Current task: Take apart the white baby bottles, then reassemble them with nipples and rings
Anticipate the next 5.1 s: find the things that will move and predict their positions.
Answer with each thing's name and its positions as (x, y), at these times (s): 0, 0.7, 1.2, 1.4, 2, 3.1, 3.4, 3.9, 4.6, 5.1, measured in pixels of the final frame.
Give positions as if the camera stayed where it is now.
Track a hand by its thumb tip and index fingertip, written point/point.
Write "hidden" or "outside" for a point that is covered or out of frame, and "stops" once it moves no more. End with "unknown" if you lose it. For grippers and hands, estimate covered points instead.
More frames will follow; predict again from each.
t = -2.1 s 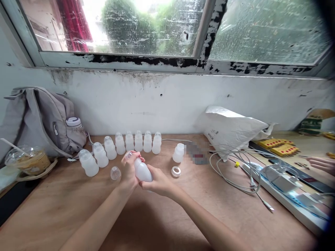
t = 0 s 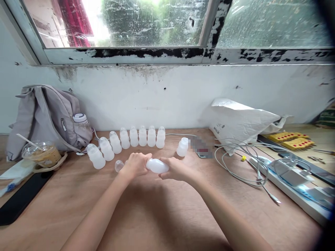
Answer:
white baby bottle: (158, 166) (161, 167) (162, 161) (164, 160) (165, 158) (169, 155) (167, 155) (169, 151) (173, 143) (174, 143)
clear dome bottle cap: (132, 154) (130, 167) stops
white screw ring: (149, 165) (150, 161) (151, 159) (153, 158) (153, 155) (145, 158) (144, 159) (145, 160) (146, 160) (155, 161)
left hand: (147, 167)/(148, 166) (151, 167)/(154, 166) (153, 166)/(152, 156) (154, 158)/(151, 162) (151, 157)/(152, 155) (145, 151)/(136, 160) (144, 155)/(137, 163) (146, 156)/(139, 163) (146, 155)/(140, 162) (152, 157)/(151, 162)
right hand: (162, 178)/(161, 169) (165, 178)/(164, 171) (166, 169)/(160, 158) (166, 169)/(160, 159) (167, 167)/(163, 155) (165, 157)/(164, 144) (166, 156)/(165, 148) (170, 148)/(170, 148) (175, 139)/(174, 139) (153, 166)/(153, 155)

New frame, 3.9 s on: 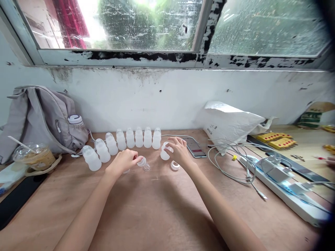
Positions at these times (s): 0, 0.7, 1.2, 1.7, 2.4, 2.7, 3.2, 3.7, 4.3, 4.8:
white baby bottle: (165, 151) (169, 144) stops
white screw ring: (142, 161) (142, 161) (151, 161) (158, 163) (161, 164) (163, 167) (169, 173) (170, 164) stops
clear silicone nipple: (140, 160) (141, 159) (150, 161) (156, 163) (159, 164) (160, 167) (166, 172) (160, 161) (141, 167) (143, 167)
left hand: (143, 156)/(136, 164) (143, 156)/(137, 163) (148, 158)/(148, 163) (154, 161)/(155, 164) (154, 163)/(155, 167) (157, 164)/(159, 167) (163, 169)/(164, 172) (155, 161)/(159, 159) (141, 167)/(141, 168) (143, 166)/(143, 166)
right hand: (167, 149)/(166, 149) (171, 140)/(170, 139) (150, 167)/(150, 155) (156, 169)/(153, 158) (156, 168)/(156, 163) (164, 168)/(157, 164) (171, 176)/(163, 173) (168, 168)/(161, 161) (166, 168)/(164, 162) (167, 169)/(166, 163)

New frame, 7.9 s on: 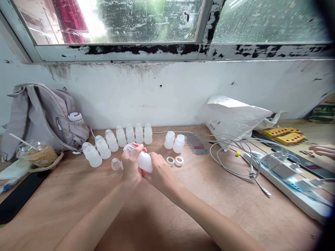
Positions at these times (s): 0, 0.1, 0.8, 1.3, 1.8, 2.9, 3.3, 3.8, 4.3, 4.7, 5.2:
white baby bottle: (145, 162) (145, 161) (163, 159) (166, 155) (165, 155) (153, 167) (157, 162) (157, 161) (159, 159) (157, 158) (165, 154)
clear dome bottle cap: (129, 150) (129, 150) (111, 130) (133, 159) (133, 163) hidden hidden hidden (130, 163) stops
white screw ring: hidden hidden (152, 151) (157, 146) (156, 148) (150, 157) (148, 160) (149, 160) (150, 156) (145, 154) (144, 161)
clear silicone nipple: hidden hidden (148, 146) (154, 143) (152, 144) (146, 156) (144, 160) (145, 157) (145, 154) (142, 151) (142, 158)
left hand: (143, 145)/(138, 147) (142, 144)/(138, 147) (117, 130)/(119, 128) (133, 162)/(135, 155) (131, 167)/(136, 161) (150, 176)/(150, 165) (147, 164)/(151, 155) (151, 157)/(150, 153) (143, 154)/(144, 155) (140, 146)/(137, 155) (143, 151)/(133, 162)
right hand: (145, 168)/(147, 163) (147, 167)/(148, 163) (160, 169)/(156, 160) (159, 161)/(158, 156) (160, 163)/(158, 157) (159, 173)/(154, 164) (161, 170)/(160, 162) (160, 170)/(160, 162) (161, 167)/(160, 159) (159, 168)/(159, 158) (161, 150)/(161, 138)

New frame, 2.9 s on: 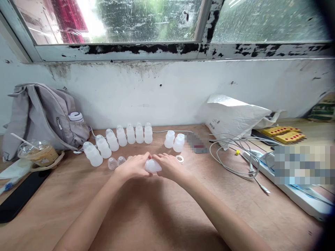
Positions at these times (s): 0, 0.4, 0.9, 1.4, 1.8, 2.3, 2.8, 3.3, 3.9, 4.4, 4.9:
white baby bottle: (153, 166) (157, 161) (157, 160) (159, 158) (157, 157) (165, 153) (161, 153) (159, 154) (159, 137) stops
white screw ring: (150, 156) (148, 159) (150, 159) (150, 156) (146, 153) (144, 160) (144, 160) (142, 164) (140, 165) (145, 175) (148, 169)
clear silicone nipple: (146, 155) (144, 159) (145, 156) (146, 153) (142, 150) (143, 157) (142, 158) (141, 161) (140, 162) (145, 172) (147, 167)
left hand: (150, 175)/(151, 164) (147, 163)/(151, 154) (151, 156)/(150, 152) (143, 153)/(144, 154) (140, 146)/(138, 154) (143, 150)/(134, 161) (144, 152)/(135, 162) (145, 157)/(136, 164) (139, 160)/(140, 163) (145, 172)/(147, 172) (146, 168)/(149, 167)
right hand: (159, 172)/(154, 163) (162, 169)/(160, 161) (160, 169)/(160, 161) (162, 166)/(160, 158) (159, 167)/(159, 157) (161, 149)/(161, 138) (159, 154)/(161, 150) (160, 152)/(159, 151) (158, 132)/(158, 132) (160, 134)/(159, 134) (160, 136)/(158, 135)

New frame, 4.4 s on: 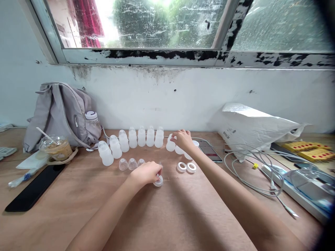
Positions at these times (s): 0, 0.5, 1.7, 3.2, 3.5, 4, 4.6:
white baby bottle: (159, 138) (159, 138) (159, 138) (159, 138) (159, 138) (160, 140) (172, 171)
clear dome bottle cap: (160, 130) (160, 130) (160, 130) (160, 130) (160, 130) (157, 143) (150, 168)
white screw ring: (158, 181) (161, 175) (183, 164) (201, 169) stops
clear silicone nipple: (158, 177) (160, 172) (167, 166) stops
left hand: (157, 177)/(159, 177) (158, 173)/(161, 172) (168, 169)/(171, 165) (170, 168)/(168, 166) (167, 157)/(166, 151) (164, 133)/(164, 130) (154, 167)/(151, 164)
right hand: (172, 138)/(171, 139) (174, 141)/(171, 140) (184, 169)/(180, 160) (204, 174)/(199, 166) (195, 167)/(193, 162) (186, 177)/(182, 176) (191, 176)/(184, 166)

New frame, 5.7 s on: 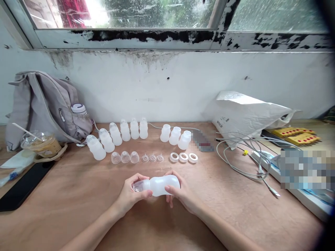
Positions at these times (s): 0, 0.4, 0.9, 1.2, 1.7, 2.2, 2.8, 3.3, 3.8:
white baby bottle: (163, 185) (165, 185) (169, 179) (179, 166) (178, 168) (178, 167) (158, 191) (160, 195) (160, 196)
clear dome bottle cap: (139, 186) (139, 187) (137, 182) (125, 168) (112, 167) (114, 167) stops
left hand: (152, 192)/(149, 182) (153, 194)/(149, 182) (147, 184)/(145, 176) (132, 171)/(129, 163) (119, 165)/(109, 166) (122, 164)/(111, 156) (140, 190)/(142, 190) (140, 199)/(142, 197) (140, 203)/(141, 200)
right hand: (165, 187)/(166, 181) (167, 187)/(167, 180) (173, 175)/(172, 171) (184, 164)/(181, 161) (182, 163)/(179, 164) (182, 163)/(180, 163) (157, 193)/(161, 186) (160, 201)/(163, 190) (160, 204)/(160, 191)

